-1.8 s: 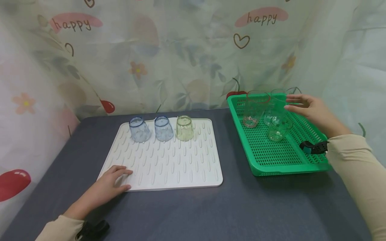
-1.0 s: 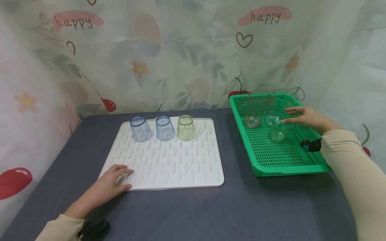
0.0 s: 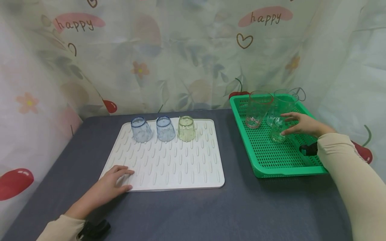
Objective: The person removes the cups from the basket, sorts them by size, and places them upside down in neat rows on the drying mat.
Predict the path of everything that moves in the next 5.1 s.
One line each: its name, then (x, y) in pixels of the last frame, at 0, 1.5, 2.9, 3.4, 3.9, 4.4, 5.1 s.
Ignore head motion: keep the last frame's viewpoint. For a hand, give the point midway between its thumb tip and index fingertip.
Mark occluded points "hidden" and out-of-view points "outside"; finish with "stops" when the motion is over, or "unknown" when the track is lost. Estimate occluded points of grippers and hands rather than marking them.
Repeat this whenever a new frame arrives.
small green glass: (280, 130) (279, 122) (265, 117) (253, 120) (241, 126) (232, 132) (218, 141)
left hand: (136, 178) (137, 178) (137, 178) (137, 177) (153, 154) (183, 136) (208, 137)
right hand: (277, 124) (275, 115) (264, 109) (253, 114) (241, 120) (231, 126) (217, 137)

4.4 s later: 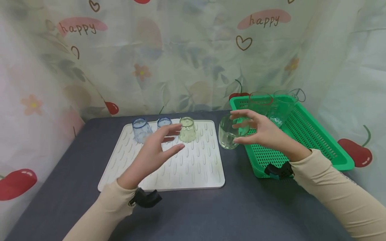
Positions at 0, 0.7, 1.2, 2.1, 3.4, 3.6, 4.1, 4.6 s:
small green glass: (232, 132) (218, 141) (215, 143) (213, 141) (216, 140) (217, 139) stops
left hand: (183, 136) (208, 137) (211, 139) (210, 137) (199, 136) (192, 138) (171, 143) (148, 148)
right hand: (230, 127) (217, 137) (214, 139) (213, 141) (215, 145) stops

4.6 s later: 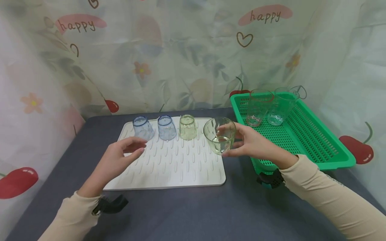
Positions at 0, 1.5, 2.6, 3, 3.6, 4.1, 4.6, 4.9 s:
small green glass: (219, 135) (221, 133) (216, 132) (215, 125) (213, 115) (210, 116) (208, 121) (207, 123)
left hand: (149, 146) (131, 177) stops
right hand: (219, 142) (225, 138) (222, 124) (217, 116) (213, 107) (208, 109) (205, 113) (204, 115)

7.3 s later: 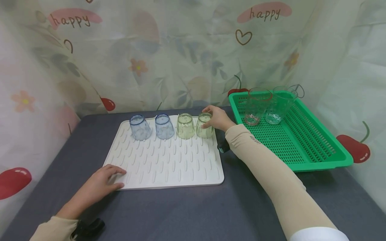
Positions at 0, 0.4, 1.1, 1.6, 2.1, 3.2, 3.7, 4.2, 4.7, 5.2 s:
right hand: (201, 119) (201, 119) (201, 119) (201, 119) (201, 118) (210, 105) (231, 87) (260, 77) (262, 86) (261, 89)

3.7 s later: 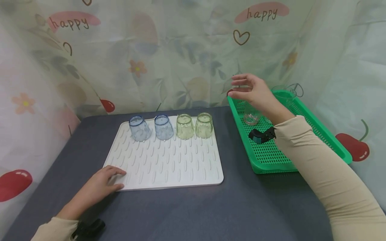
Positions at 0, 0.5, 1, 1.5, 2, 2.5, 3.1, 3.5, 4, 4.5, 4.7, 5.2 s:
right hand: (229, 87) (258, 77) (260, 86) (259, 89) unknown

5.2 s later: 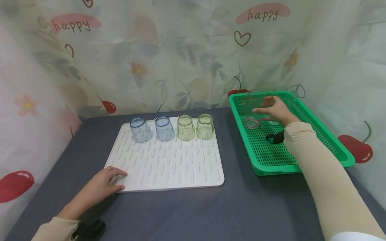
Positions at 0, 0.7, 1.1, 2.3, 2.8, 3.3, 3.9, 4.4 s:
tall pink glass: (256, 110) (260, 103) (263, 99) (252, 95) (241, 105) (228, 116) (210, 131) (202, 139)
right hand: (256, 104) (260, 98) (262, 95) (255, 92) (244, 102) (229, 113) (212, 129) (204, 137)

